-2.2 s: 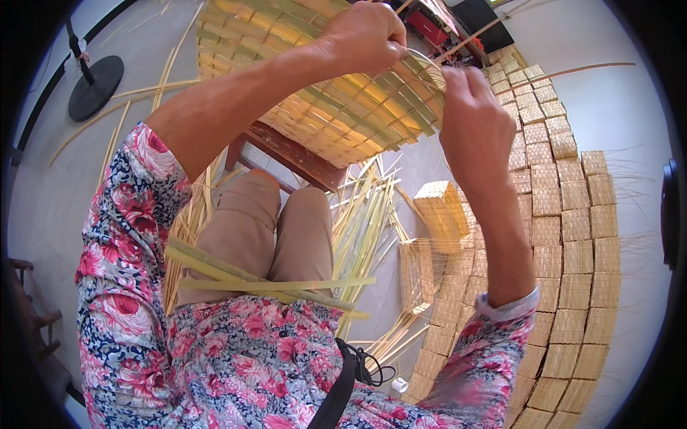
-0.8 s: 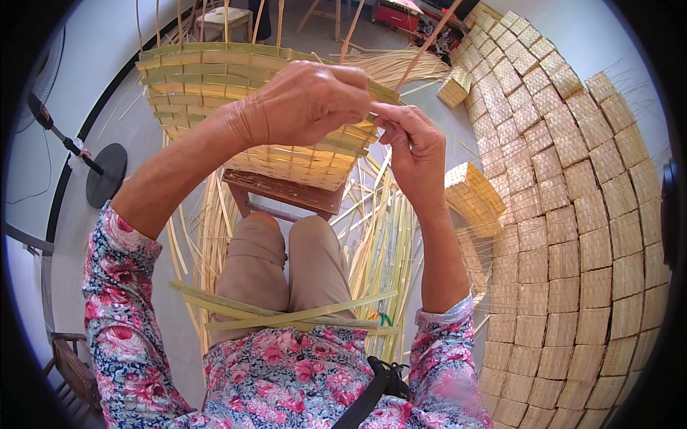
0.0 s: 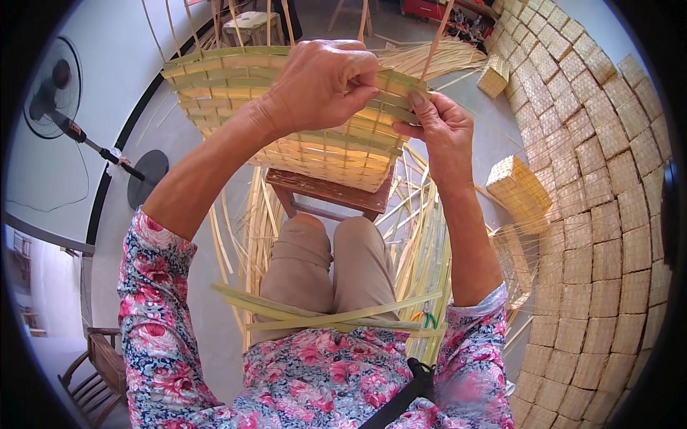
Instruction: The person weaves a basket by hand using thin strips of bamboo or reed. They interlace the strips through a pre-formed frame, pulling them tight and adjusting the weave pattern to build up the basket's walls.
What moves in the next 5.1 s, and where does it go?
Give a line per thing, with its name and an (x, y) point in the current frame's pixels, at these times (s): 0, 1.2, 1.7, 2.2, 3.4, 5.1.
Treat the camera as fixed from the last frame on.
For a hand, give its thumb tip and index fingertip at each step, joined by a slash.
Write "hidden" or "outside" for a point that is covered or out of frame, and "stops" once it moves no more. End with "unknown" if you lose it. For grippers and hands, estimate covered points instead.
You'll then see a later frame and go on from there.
woven bamboo basket: (301, 113) (304, 116) (302, 118) (292, 128) (316, 124) (303, 124)
left hand: (370, 86)/(358, 81) (340, 60)/(340, 39) (385, 80)/(368, 46) (298, 61)/(302, 51) (318, 49)/(334, 39) (259, 119)/(261, 109)
right hand: (416, 91)/(402, 97) (413, 97)/(401, 104) (439, 100)/(427, 98) (440, 84)/(458, 68) (348, 72)/(345, 50) (335, 62)/(329, 55)

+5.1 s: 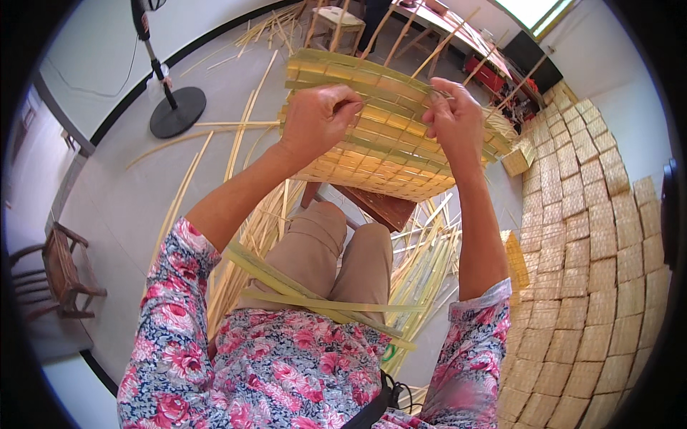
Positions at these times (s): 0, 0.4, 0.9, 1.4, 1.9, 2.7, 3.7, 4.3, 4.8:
left hand: (353, 106)/(358, 98) (354, 101)/(350, 99) (376, 90)/(383, 81) (366, 115)/(365, 112) (368, 72)/(375, 65) (385, 70)/(383, 69) (384, 69)/(386, 78) (386, 74)/(393, 62) (425, 122)/(422, 113)
right hand: (435, 95)/(431, 87) (396, 99)/(390, 93) (396, 101)/(393, 93) (403, 103)/(406, 99) (405, 94)/(408, 92) (391, 90)/(394, 80) (412, 73)/(405, 64) (421, 129)/(418, 128) (428, 136)/(423, 123)

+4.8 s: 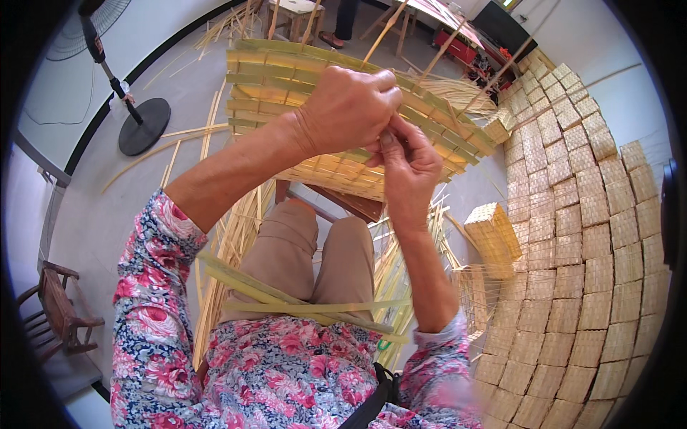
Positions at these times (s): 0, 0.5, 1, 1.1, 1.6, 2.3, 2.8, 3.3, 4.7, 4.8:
woven bamboo basket: (343, 118) (347, 123) (341, 131) (342, 130) (344, 136) (336, 139) (318, 133) (317, 132) (361, 136) (364, 133)
left hand: (385, 113)/(380, 105) (377, 95)/(372, 93) (353, 93)/(356, 85) (356, 92)/(357, 86) (341, 87)/(337, 85) (338, 84)/(332, 57) (242, 41)/(210, 15) (294, 66)/(301, 59) (299, 85)/(305, 63) (330, 110)/(347, 98)
right hand: (390, 128)/(383, 115) (377, 136)/(371, 118) (418, 103)/(426, 90) (403, 100)/(415, 95) (403, 97)/(412, 100) (403, 104)/(411, 104) (424, 126)/(434, 109) (307, 51)/(295, 41) (365, 129)/(357, 123) (366, 129)/(357, 121)

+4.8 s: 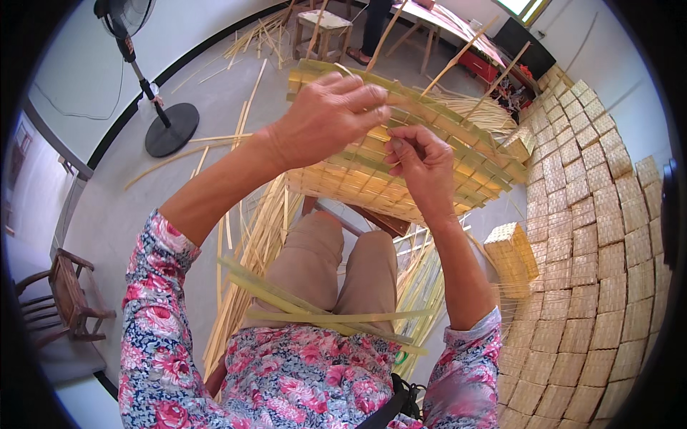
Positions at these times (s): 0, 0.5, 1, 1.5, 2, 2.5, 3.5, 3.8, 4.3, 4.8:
woven bamboo basket: (395, 145) (393, 148) (389, 147) (385, 158) (388, 159) (390, 156) (384, 161) (385, 158) (379, 143) (389, 147)
left hand: (363, 120)/(381, 109) (389, 113)/(389, 104) (365, 120)/(373, 113) (378, 99)/(376, 99) (386, 74)/(392, 79) (364, 102)/(365, 97) (341, 110)/(349, 102) (341, 115)/(365, 105) (264, 102)/(272, 77) (284, 171)/(314, 138)
right hand: (396, 141)/(388, 133) (394, 133)/(391, 115) (418, 128)/(401, 113) (394, 133)/(384, 120) (377, 174)/(369, 162) (420, 113)/(434, 98) (408, 116)/(423, 110) (411, 113)/(425, 108) (419, 190)/(419, 171) (333, 330)/(338, 319)

